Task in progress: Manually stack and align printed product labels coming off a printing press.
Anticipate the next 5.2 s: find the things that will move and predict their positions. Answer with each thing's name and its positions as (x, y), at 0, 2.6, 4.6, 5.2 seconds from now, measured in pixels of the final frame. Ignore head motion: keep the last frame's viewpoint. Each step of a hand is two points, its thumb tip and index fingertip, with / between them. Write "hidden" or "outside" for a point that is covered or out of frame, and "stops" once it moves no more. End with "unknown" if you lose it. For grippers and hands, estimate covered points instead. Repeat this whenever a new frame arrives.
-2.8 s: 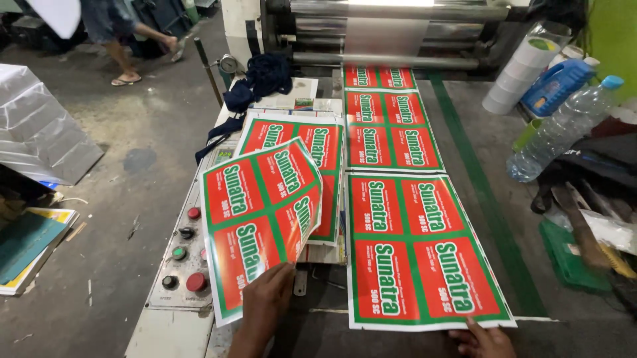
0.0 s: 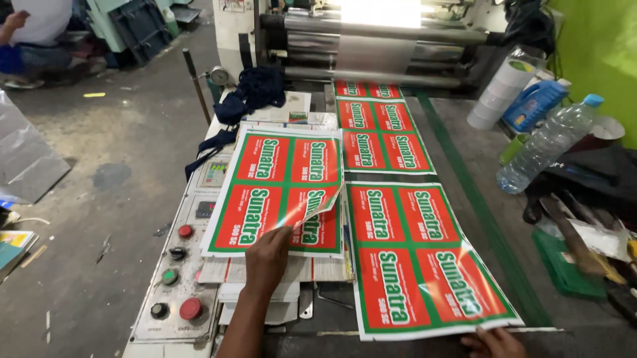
red and green label sheet: (282, 187) (410, 234) (376, 130) (376, 130)
red and green label sheet: hidden (277, 185) hidden (363, 102)
left hand: (289, 236)/(287, 229) (292, 242)/(290, 235) (300, 243)/(298, 238) (300, 246)/(299, 238)

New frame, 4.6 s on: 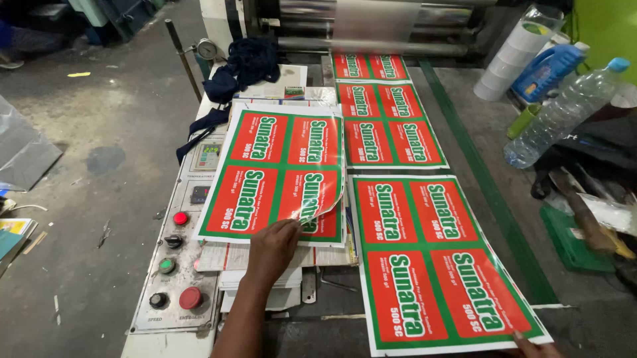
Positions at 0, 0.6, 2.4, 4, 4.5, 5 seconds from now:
red and green label sheet: (279, 171) (265, 166) hidden (368, 155) stops
red and green label sheet: hidden hidden (276, 168) (332, 210) hidden hidden
red and green label sheet: hidden hidden hidden (235, 171) (235, 171) (277, 173)
left hand: (300, 230)/(298, 225) (301, 234)/(299, 225) (291, 231)/(292, 227) (337, 266)/(331, 255) (308, 256)/(302, 232) (298, 235)/(296, 229)

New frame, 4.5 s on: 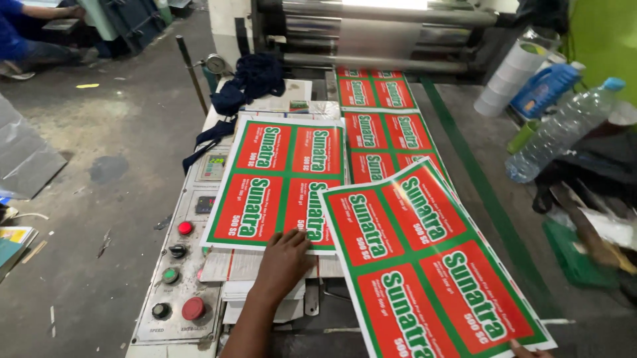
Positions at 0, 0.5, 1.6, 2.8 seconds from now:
red and green label sheet: (281, 179) (286, 183) (295, 191) (426, 259)
left hand: (315, 266)/(310, 242) (306, 245)/(305, 239) (325, 255)/(325, 246) (316, 266)/(306, 238)

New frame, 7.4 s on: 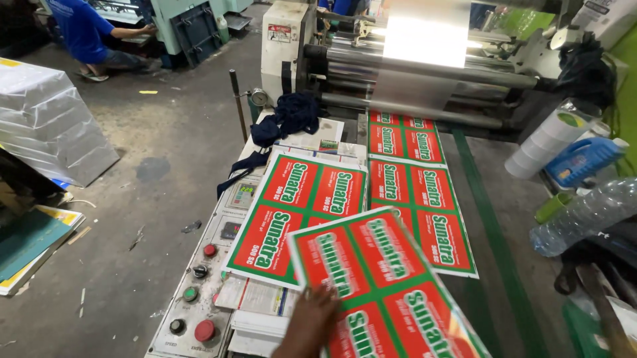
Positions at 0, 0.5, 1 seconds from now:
red and green label sheet: (299, 211) (299, 211) (306, 228)
left hand: (336, 319)/(341, 305) (295, 295)/(300, 281) (301, 296)/(302, 286)

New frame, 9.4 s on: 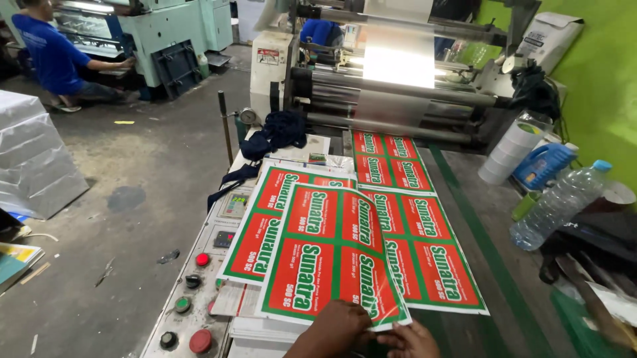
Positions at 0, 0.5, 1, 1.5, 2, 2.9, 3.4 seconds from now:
red and green label sheet: (333, 251) (385, 286) (447, 328) (431, 302) (381, 155) stops
red and green label sheet: (261, 219) (261, 219) (344, 218) (350, 221) (363, 211) (366, 274) hidden
left hand: (371, 337)/(361, 328) (332, 302)/(327, 271) (302, 280)/(303, 275) (302, 277)/(301, 273) (306, 271)/(305, 263) (333, 299)/(331, 290) (309, 297)/(308, 293)

